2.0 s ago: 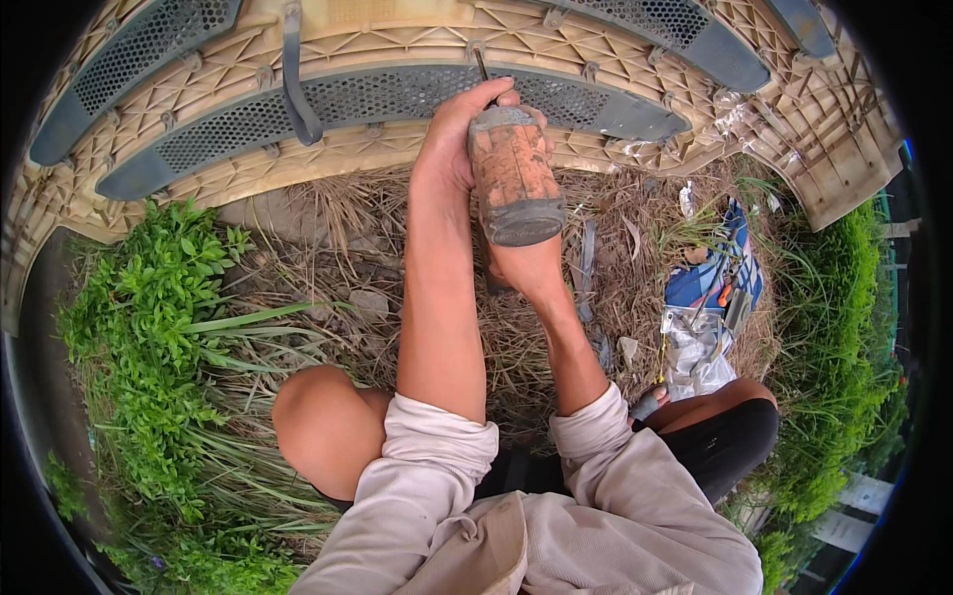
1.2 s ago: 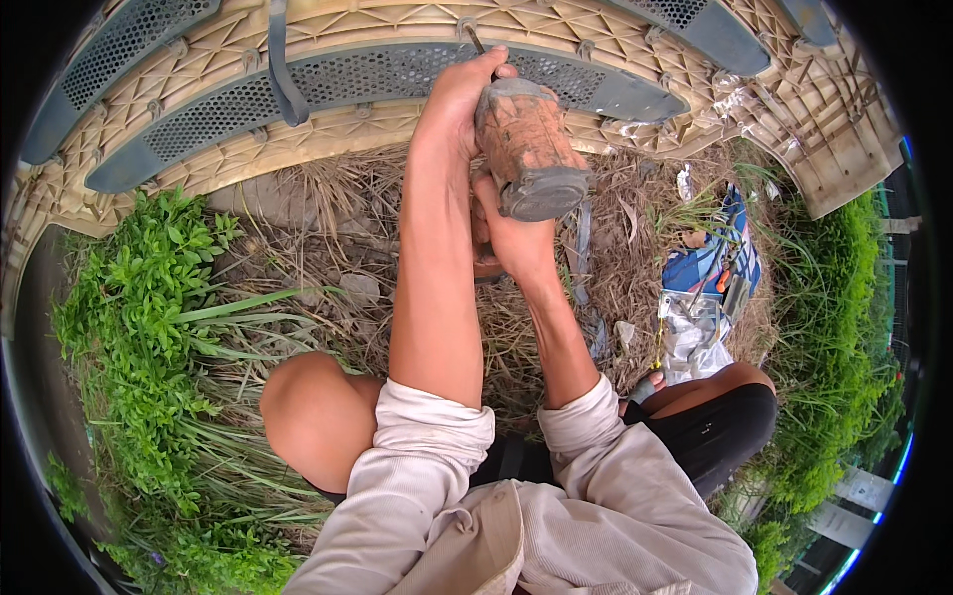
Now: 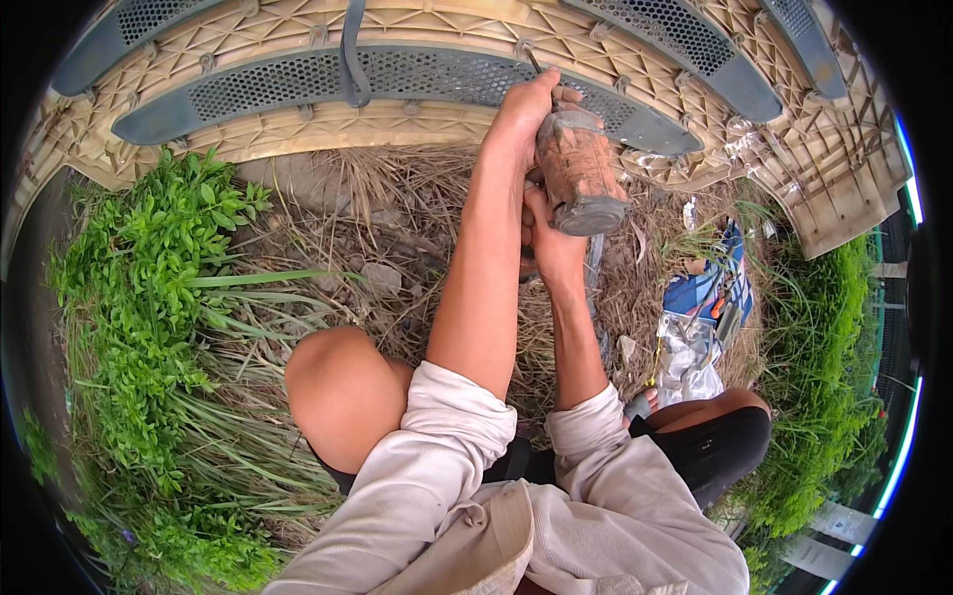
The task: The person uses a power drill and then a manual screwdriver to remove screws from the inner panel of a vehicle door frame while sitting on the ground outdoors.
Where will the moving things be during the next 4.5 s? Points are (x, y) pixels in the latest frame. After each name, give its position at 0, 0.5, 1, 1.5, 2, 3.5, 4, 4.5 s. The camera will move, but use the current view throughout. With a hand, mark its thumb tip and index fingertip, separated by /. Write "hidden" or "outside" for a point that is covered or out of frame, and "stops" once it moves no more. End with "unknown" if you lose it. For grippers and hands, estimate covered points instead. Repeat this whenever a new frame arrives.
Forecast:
orange cordless power drill: (575, 170) (558, 183) (586, 201) (575, 212) (568, 186) (396, 233) (418, 227) (412, 223)
left hand: (548, 70)/(571, 97) (525, 58)/(542, 68) (517, 47)/(541, 52) (447, 14)/(468, 12) (715, 274)/(704, 263) (378, 165)/(387, 171) (410, 164)/(420, 171) (405, 160)/(415, 168)
right hand: (529, 188)/(531, 188) (521, 200)/(543, 167) (544, 215)/(551, 200) (513, 223)/(516, 205) (540, 223)/(544, 209) (426, 267)/(425, 229) (442, 261)/(447, 230) (437, 254)/(445, 229)

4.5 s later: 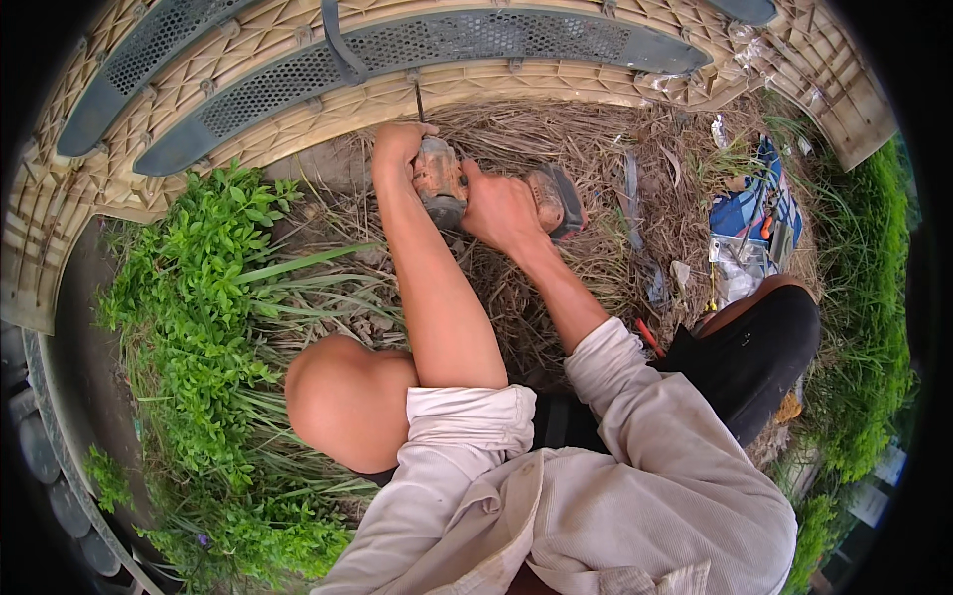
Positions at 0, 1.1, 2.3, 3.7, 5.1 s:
orange cordless power drill: (442, 181) (435, 173) (441, 178) (478, 98) (609, 111)
left hand: (423, 125)/(435, 131) (437, 111)/(430, 132) (449, 134)/(440, 147) (424, 58)/(434, 70) (706, 42)/(682, 29)
right hand: (472, 205)/(474, 180) (464, 195)/(468, 170) (458, 206)/(466, 178) (535, 157)/(567, 101) (614, 150)/(617, 108)

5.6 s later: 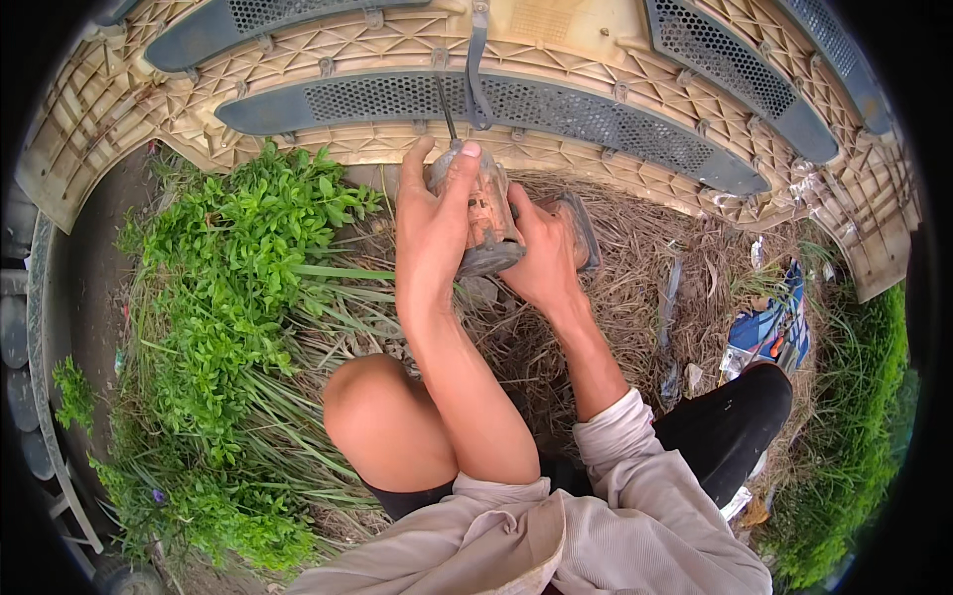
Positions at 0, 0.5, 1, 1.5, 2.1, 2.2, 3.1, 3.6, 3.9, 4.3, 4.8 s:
orange cordless power drill: (482, 211) (454, 176) (460, 172) (463, 176) (411, 151) (410, 151) (406, 160) (412, 194) (403, 201) (415, 208) (397, 232)
left hand: (471, 144)/(441, 148) (443, 160)/(409, 136) (448, 162)/(412, 135) (439, 151)/(413, 137) (419, 135)/(386, 125) (419, 136)/(387, 125) (416, 151)/(387, 132) (416, 155)/(399, 109) (430, 56)/(423, 71) (423, 66)/(400, 71) (362, 60)/(349, 67)
right hand: (495, 243)/(507, 192) (483, 220)/(485, 165) (488, 214)/(488, 159) (487, 216)/(491, 169) (437, 205)/(452, 169) (434, 205)/(449, 170) (427, 218)/(445, 181) (412, 236)/(446, 196) (403, 236)/(440, 200) (431, 248)/(455, 206) (418, 266)/(427, 219)

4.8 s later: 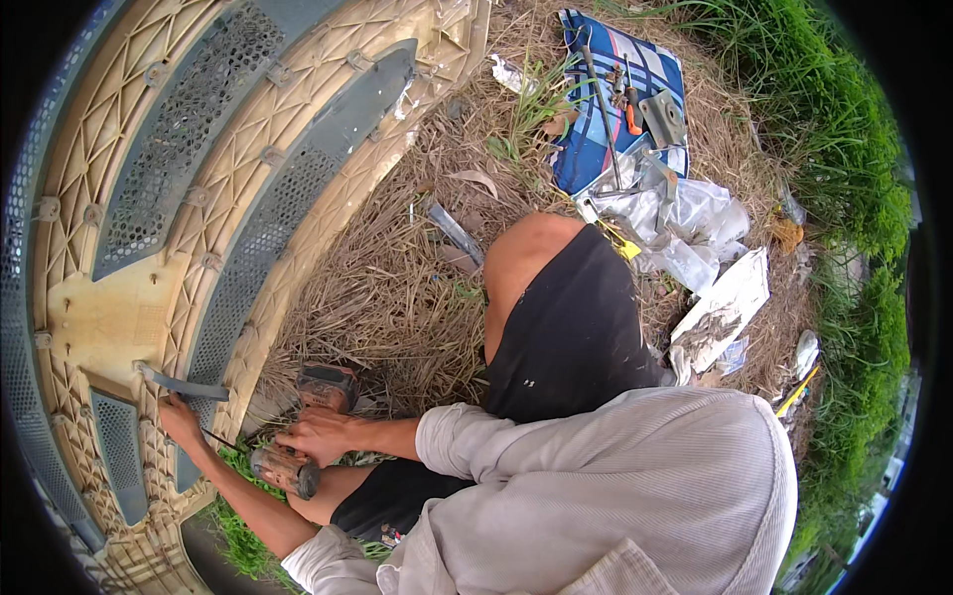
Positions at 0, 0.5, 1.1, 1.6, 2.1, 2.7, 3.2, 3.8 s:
orange cordless power drill: (287, 467) (285, 445) (295, 460) (296, 465) (296, 467) (295, 469) (300, 470) (308, 475)
left hand: (170, 392)/(173, 398) (169, 390)/(169, 391) (180, 391)/(181, 393) (175, 395)/(174, 395) (182, 389)/(178, 393) (175, 395)/(175, 396) (179, 390)/(175, 394) (176, 360)/(196, 372)
right hand: (316, 460)/(287, 440) (304, 443)/(280, 418) (316, 449)/(293, 434) (317, 450)/(294, 438) (317, 454)/(292, 440) (316, 460)/(288, 441) (320, 459)/(295, 445) (324, 468)/(299, 452)

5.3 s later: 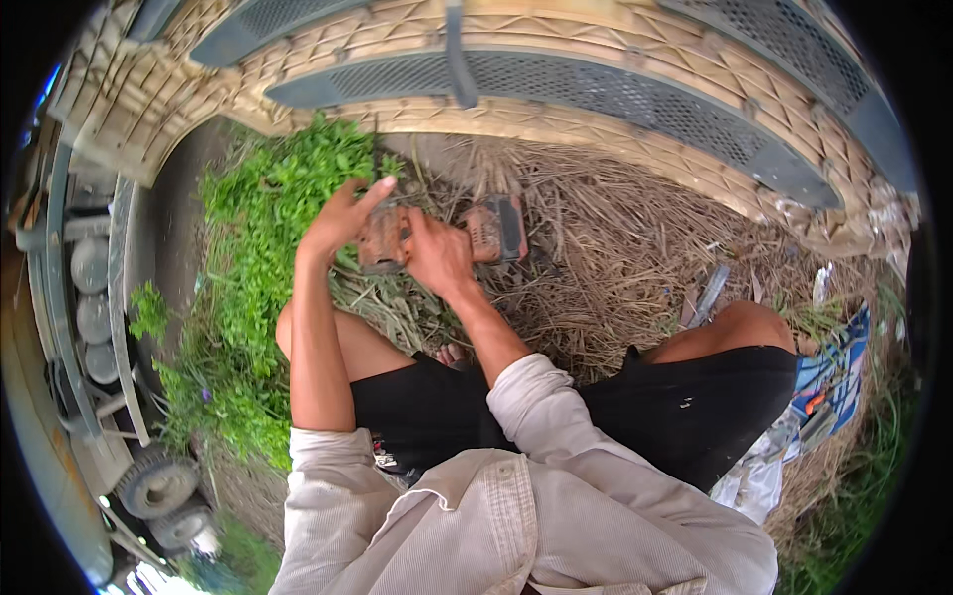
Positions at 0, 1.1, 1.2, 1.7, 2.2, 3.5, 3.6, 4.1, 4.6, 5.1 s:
orange cordless power drill: (390, 238) (413, 217) (412, 215) (411, 217) (411, 217) (396, 228) (394, 226) (399, 221) (395, 226) (407, 233)
left hand: (395, 179)/(365, 187) (417, 197)/(384, 170) (415, 196)/(384, 170) (417, 197)/(387, 172) (420, 196)/(392, 174) (386, 209)/(377, 203) (379, 205)/(372, 197) (387, 202)/(369, 192) (384, 206)/(368, 197) (394, 210)/(373, 201)
right hand: (408, 248)/(416, 221) (423, 237)/(433, 211) (422, 236)/(431, 212) (422, 238)/(431, 214) (420, 236)/(431, 214) (413, 253)/(422, 231) (413, 250)/(421, 229) (414, 246)/(424, 227) (417, 249)/(423, 225) (399, 273)/(419, 223)

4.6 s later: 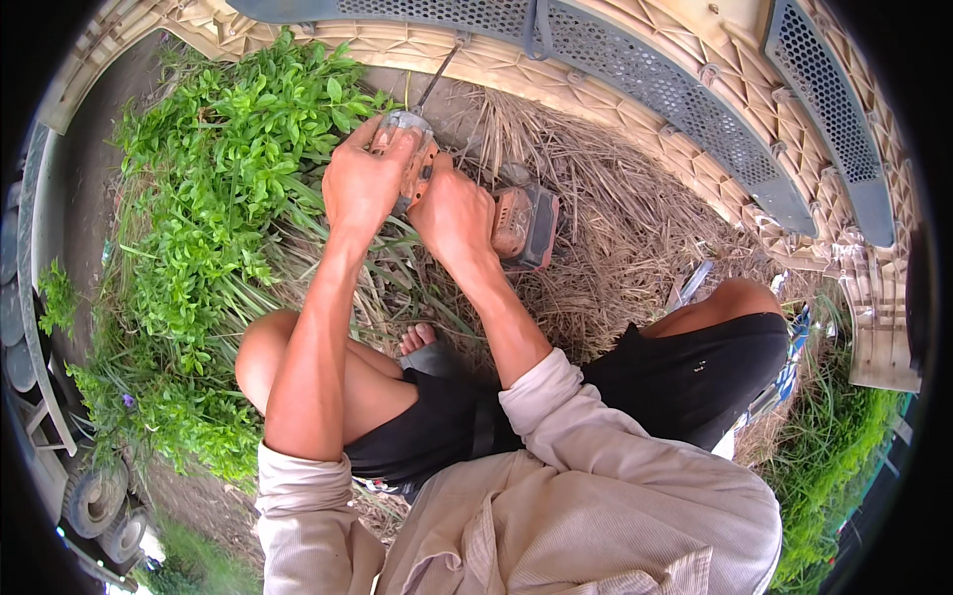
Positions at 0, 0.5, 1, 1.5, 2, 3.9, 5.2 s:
orange cordless power drill: (411, 164) (426, 175) (444, 194) (437, 224) (487, 262) (419, 183) (287, 121)
left hand: (413, 136)/(379, 121) (427, 143)/(385, 127) (445, 143)/(401, 124) (460, 193)/(408, 162) (526, 166)/(497, 151) (438, 94)/(428, 89) (306, 32)/(316, 61)
right hand: (431, 196)/(442, 169) (411, 224)/(433, 166) (478, 40)/(457, 47) (441, 43)/(432, 53) (575, 46)/(558, 60) (420, 6)/outside (300, 174)/(330, 79)

